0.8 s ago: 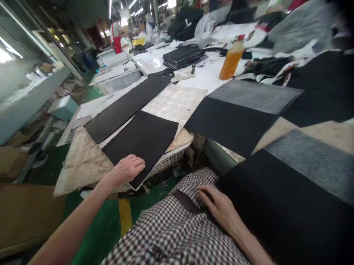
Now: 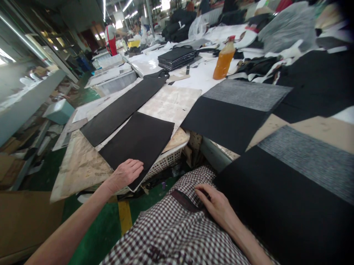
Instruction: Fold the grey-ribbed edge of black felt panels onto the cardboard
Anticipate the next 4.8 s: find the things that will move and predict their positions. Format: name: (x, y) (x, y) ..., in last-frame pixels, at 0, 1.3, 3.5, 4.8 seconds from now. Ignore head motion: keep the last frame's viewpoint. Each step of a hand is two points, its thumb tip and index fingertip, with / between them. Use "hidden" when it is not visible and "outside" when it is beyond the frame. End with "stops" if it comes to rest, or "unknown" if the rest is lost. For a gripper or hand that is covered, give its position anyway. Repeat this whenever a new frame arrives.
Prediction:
black felt panel: (285, 206) (349, 224) (351, 235) outside
left hand: (139, 172)/(144, 170) outside (309, 179)/(323, 178) outside
right hand: (198, 192)/(195, 191) outside outside outside

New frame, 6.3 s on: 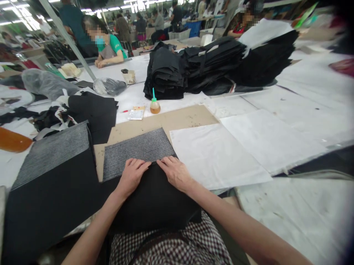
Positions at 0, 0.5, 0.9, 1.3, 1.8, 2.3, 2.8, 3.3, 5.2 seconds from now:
black felt panel: (150, 191) (145, 193) (137, 197) (133, 200) (128, 201) (127, 200) (137, 201) (145, 204) hidden
left hand: (145, 169)/(150, 164) (132, 175)/(140, 171) (124, 179)/(131, 173) (106, 186)/(116, 178) (99, 188)/(107, 181) (96, 193)/(104, 184) (99, 194)/(106, 186) (114, 191)/(113, 182) unknown
right hand: (165, 169)/(156, 162) (163, 170)/(151, 165) (145, 178)/(135, 171) (143, 178)/(129, 173) (118, 185)/(111, 180) (117, 186)/(106, 181) (118, 187)/(110, 183) (181, 164)/(171, 160) unknown

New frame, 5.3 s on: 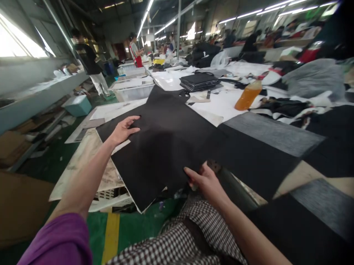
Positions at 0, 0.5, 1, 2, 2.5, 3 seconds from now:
black felt panel: (169, 140) (156, 151) (155, 152) (156, 153) (155, 156) (252, 172)
black felt panel: (299, 234) (299, 234) (299, 234) (299, 234) (299, 234) outside
left hand: (141, 131)/(140, 120) (135, 145)/(134, 135) stops
right hand: (188, 169)/(189, 166) (169, 166)/(176, 164) (167, 170)/(174, 168) (167, 170)/(174, 168) (175, 173)/(189, 160) outside

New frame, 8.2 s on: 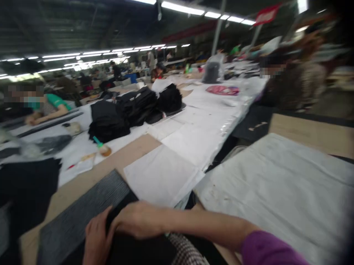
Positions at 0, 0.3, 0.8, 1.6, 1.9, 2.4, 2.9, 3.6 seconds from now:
black felt panel: (113, 200) (104, 261) (102, 255) (101, 252) (101, 258) (98, 263) outside outside

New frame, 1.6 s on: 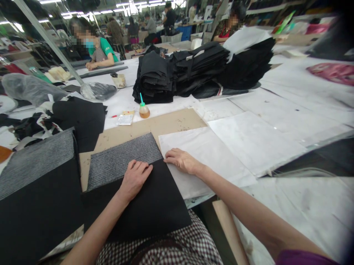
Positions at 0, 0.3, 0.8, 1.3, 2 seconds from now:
black felt panel: (137, 197) (138, 202) (134, 204) (129, 204) (123, 207)
left hand: (147, 171)/(153, 167) (145, 172)/(150, 168) (119, 182)/(127, 178) (114, 186)/(122, 179) (92, 196)/(103, 187)
right hand: (170, 160)/(166, 162) (158, 170)/(149, 165) (154, 177)/(141, 171) (133, 186)/(122, 179) (118, 188)/(111, 183)

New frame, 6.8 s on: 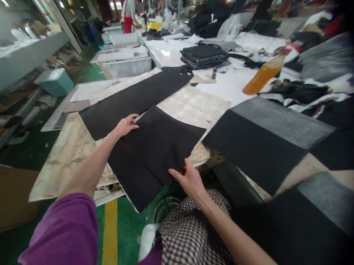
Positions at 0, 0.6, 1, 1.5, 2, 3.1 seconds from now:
right hand: (171, 169)/(181, 170) (165, 171)/(177, 173) stops

